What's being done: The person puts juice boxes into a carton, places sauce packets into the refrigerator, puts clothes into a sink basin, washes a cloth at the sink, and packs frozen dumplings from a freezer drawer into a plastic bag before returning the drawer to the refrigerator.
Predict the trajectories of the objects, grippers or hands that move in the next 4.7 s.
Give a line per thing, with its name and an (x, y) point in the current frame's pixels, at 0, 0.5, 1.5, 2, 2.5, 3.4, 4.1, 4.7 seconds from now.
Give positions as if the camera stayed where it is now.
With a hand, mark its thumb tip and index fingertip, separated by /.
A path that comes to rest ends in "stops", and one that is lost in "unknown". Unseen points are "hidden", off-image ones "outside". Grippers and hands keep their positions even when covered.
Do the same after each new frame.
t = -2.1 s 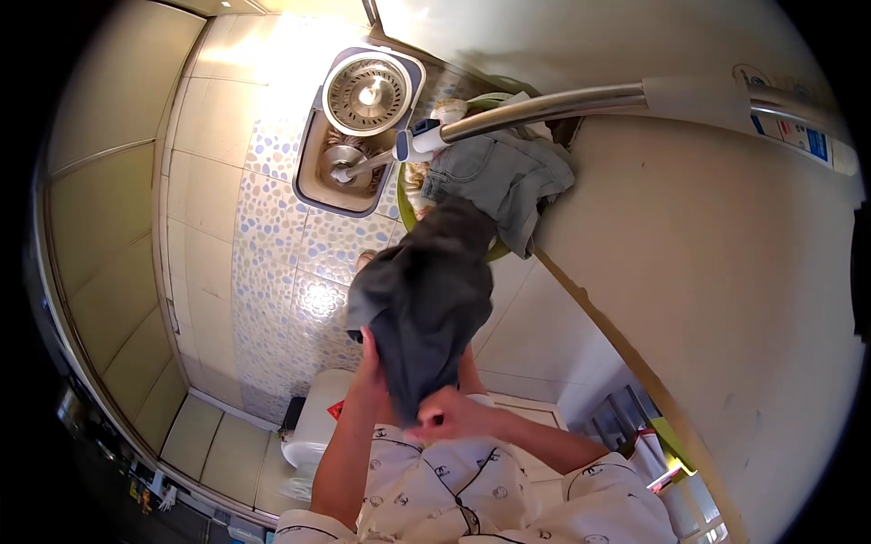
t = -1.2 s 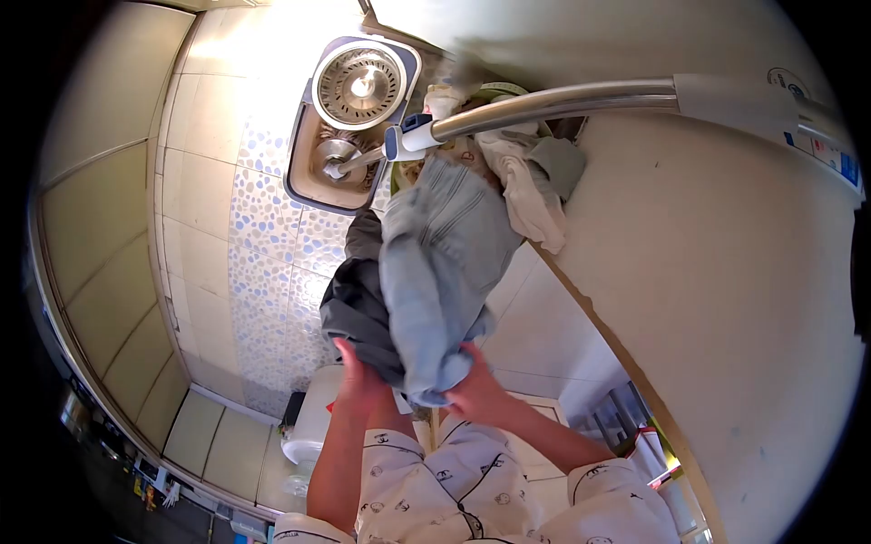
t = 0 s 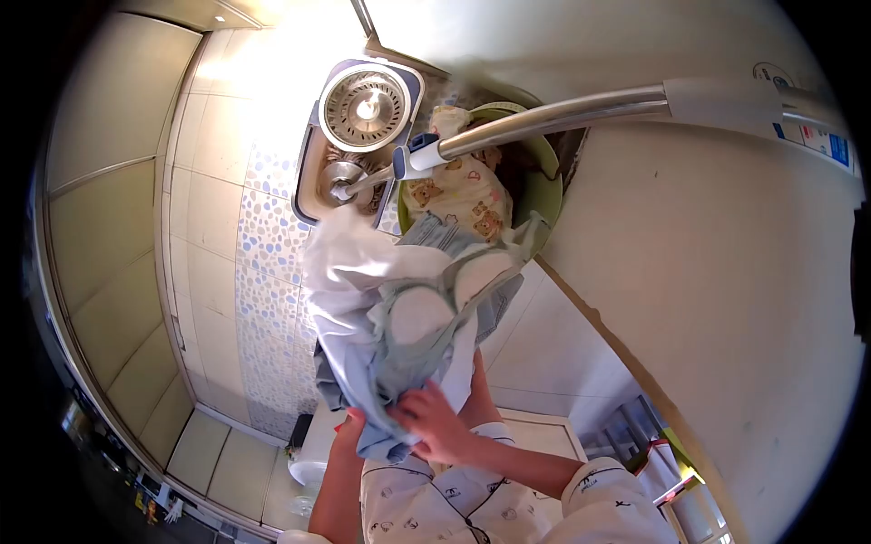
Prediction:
light blue denim shorts: (442, 241) (456, 354) (400, 349) (372, 460) (352, 386) (175, 502) hidden hidden
white garment and pale green bra bunch: (401, 306) (358, 350) (307, 377) (275, 427) (254, 442) hidden hidden hidden
cream teddy bear print cloth: (463, 190) (463, 190) (477, 261) (409, 299) (532, 238) (499, 181) stops
small pink garment: hidden hidden (526, 361) (399, 411) (653, 303) (442, 445) (233, 352) hidden
left hand: (352, 408)/(375, 385) (350, 445)/(349, 425) (314, 460)/(322, 438) (300, 481)/(308, 462) (293, 484)/(301, 461) (228, 529)/(229, 508) unknown
right hand: (414, 442)/(390, 414) (464, 262)/(459, 253) (511, 373)/(514, 377) (397, 453)/(417, 446) (625, 324)/(623, 330) (464, 464)/(469, 458) (277, 368)/(287, 376) unknown

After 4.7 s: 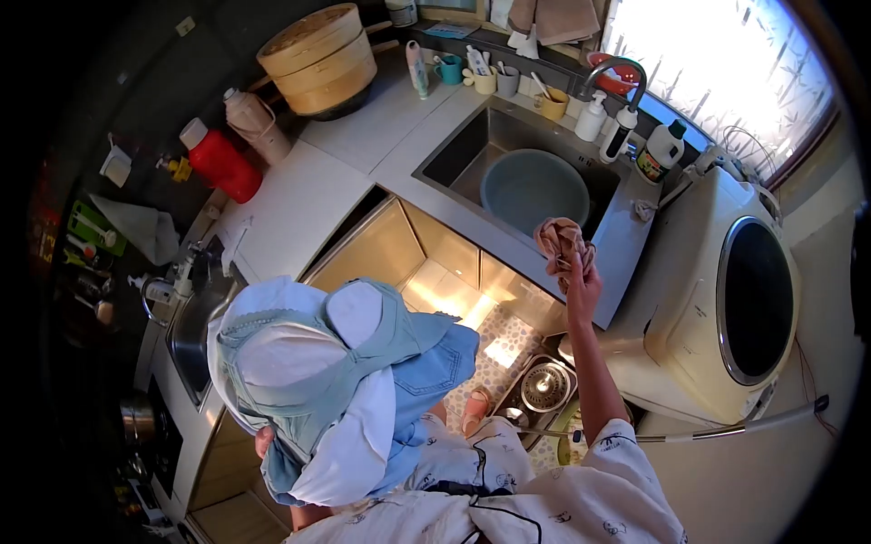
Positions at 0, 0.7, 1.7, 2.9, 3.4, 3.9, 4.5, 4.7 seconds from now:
light blue denim shorts: (433, 370) (440, 177) hidden hidden hidden hidden hidden hidden
white garment and pale green bra bunch: (316, 374) (506, 144) (535, 175) (509, 161) stops
small white cleaning cloth: (234, 248) (234, 248) (234, 248) (234, 248) (234, 248) (204, 313) (187, 326) (184, 324)
left hand: (262, 414)/(270, 382) (475, 115)/(495, 121) (510, 184)/(509, 201) (306, 356)/(311, 355) (244, 365)/(250, 364) (200, 328)/(209, 325) (181, 328)/(181, 320) (178, 326)/(179, 319)
right hand: (576, 254)/(573, 251) (541, 192)/(536, 195) (573, 192)/(584, 184) (298, 248)/(292, 243) (248, 256)/(238, 241) (206, 318)/(205, 312) (177, 268)/(167, 267) (174, 261)/(165, 267)

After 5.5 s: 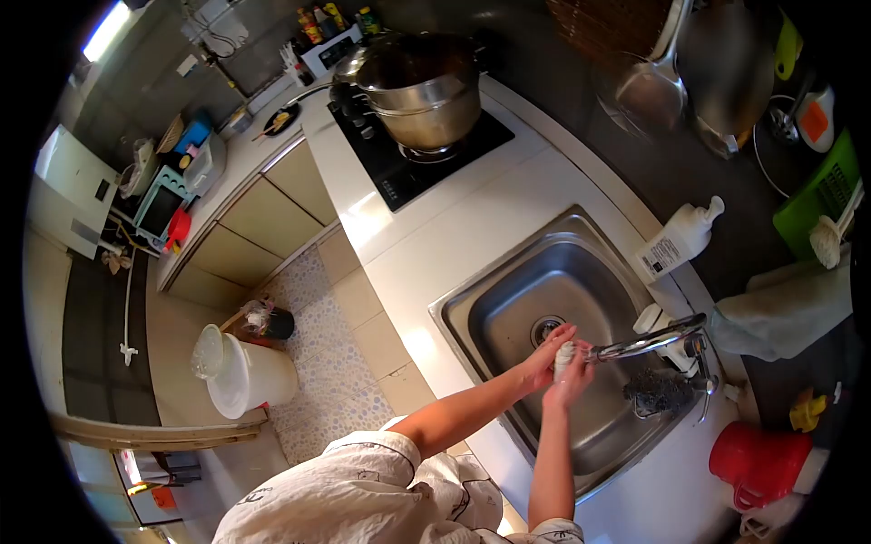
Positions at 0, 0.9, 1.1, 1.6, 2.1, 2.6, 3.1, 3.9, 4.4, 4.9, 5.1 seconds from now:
small white cleaning cloth: (566, 358) (584, 358) (580, 362) (569, 359) (574, 406) (576, 392) (567, 392) (308, 470) outside (170, 499) (154, 494)
left hand: (569, 326)/(577, 331) (593, 336)/(604, 350) (600, 329)/(604, 343) (578, 334)/(578, 356) (558, 375)/(582, 393) (558, 388)/(560, 396) (565, 400)/(564, 395) (305, 484)/(303, 469) outside (166, 504)/(164, 498) (156, 500)/(155, 495)
right hand: (581, 346)/(581, 341) (578, 355)/(594, 342) (667, 367)/(676, 358) (674, 355)/(696, 356) (583, 399)/(585, 389) (583, 379)/(572, 389) (571, 405)/(574, 394) (309, 464)/(324, 463) outside (166, 489)/(175, 497) (150, 490)/(155, 497)

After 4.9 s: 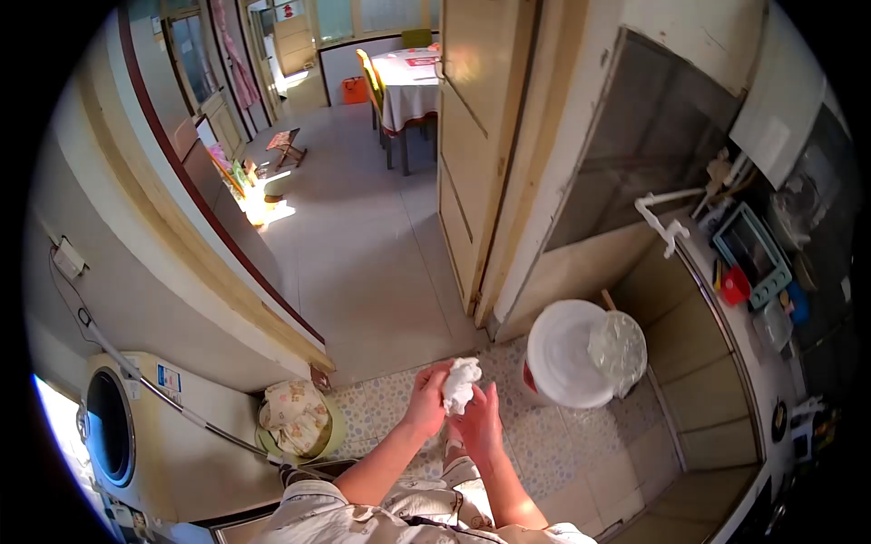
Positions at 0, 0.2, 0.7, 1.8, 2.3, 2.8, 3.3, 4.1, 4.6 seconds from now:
small white cleaning cloth: (461, 384) (458, 337) (391, 239) (416, 87) hidden hidden hidden hidden hidden
gray freezer door: hidden (240, 251) (240, 251) (240, 251) (233, 249) (234, 259) (253, 206) (277, 201) (269, 193)
white freezer drawer of dumplings: hidden hidden hidden hidden hidden hidden (220, 201) (230, 261) (229, 237)
left hand: (444, 366)/(460, 361) (428, 280)/(440, 274) (361, 151)/(359, 148) (286, 172)/(291, 176) (194, 275)/(199, 286) (199, 291)/(202, 297) (270, 226)/(279, 223) (216, 275)/(225, 287) (241, 267)/(247, 270)
right hand: (492, 387)/(463, 382) (455, 274)/(432, 271) (364, 157)/(365, 154) (369, 69)/(377, 68) (300, 186)/(300, 190) (268, 216)/(268, 221) (269, 191)/(271, 187) (295, 143)/(297, 142) (285, 145)/(288, 146)

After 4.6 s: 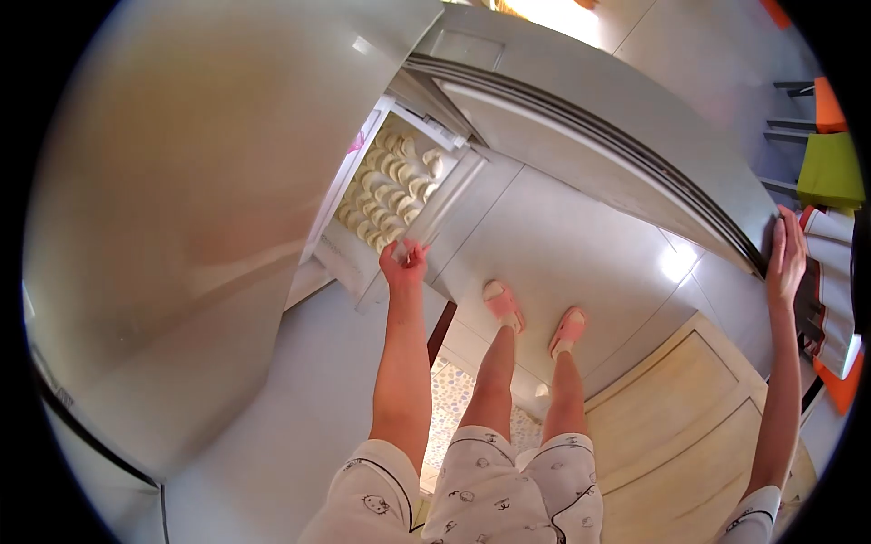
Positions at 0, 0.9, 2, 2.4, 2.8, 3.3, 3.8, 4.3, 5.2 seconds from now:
gray freezer door: (606, 143) (656, 173) (585, 380) stops
white freezer drawer of dumplings: (392, 193) (577, 419) (621, 488) (715, 478) hidden hidden hidden hidden hidden
left hand: (392, 241)/(405, 240) (535, 444)/(530, 444) (584, 505)/(581, 502) (651, 515)/(648, 508) unknown
right hand: (784, 222)/(779, 209) (785, 231)/(786, 212) (670, 470)/(695, 448) (714, 490)/(715, 471) (787, 469)/(792, 458) unknown

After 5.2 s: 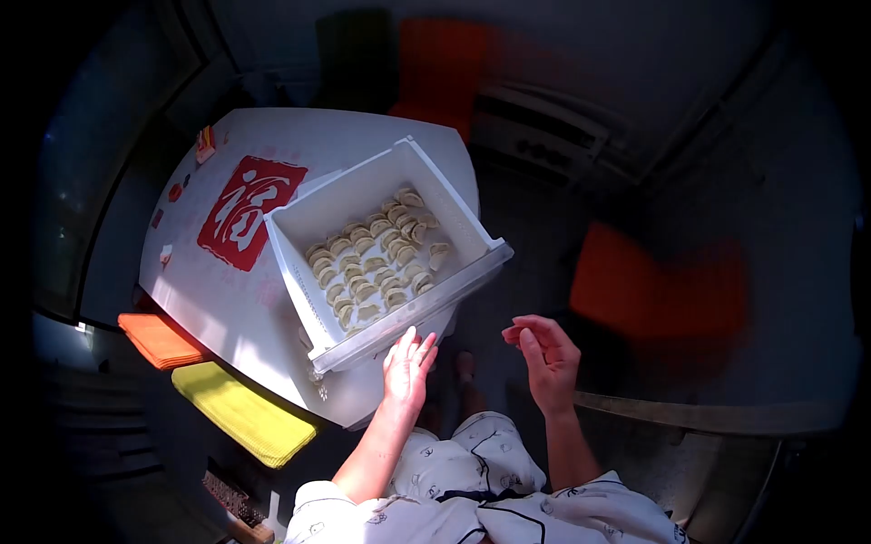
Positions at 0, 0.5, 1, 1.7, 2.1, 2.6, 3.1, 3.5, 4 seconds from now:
clear plastic bag: hidden hidden (745, 375) (745, 375) (745, 375) (773, 416) (728, 509) outside outside
left hand: (409, 331)/(411, 332) (666, 513)/(663, 517) (708, 498)/(703, 497) (756, 451)/(754, 454) (746, 445)/(746, 447) (756, 446)/(754, 446) outside outside outside
right hand: (523, 333)/(517, 322) (675, 539)/(680, 533) (709, 537)/(712, 533) (736, 443)/(736, 438) (739, 390)/(740, 383) (757, 447)/(759, 444) (720, 528)/(724, 525) (692, 527)/(694, 524) outside

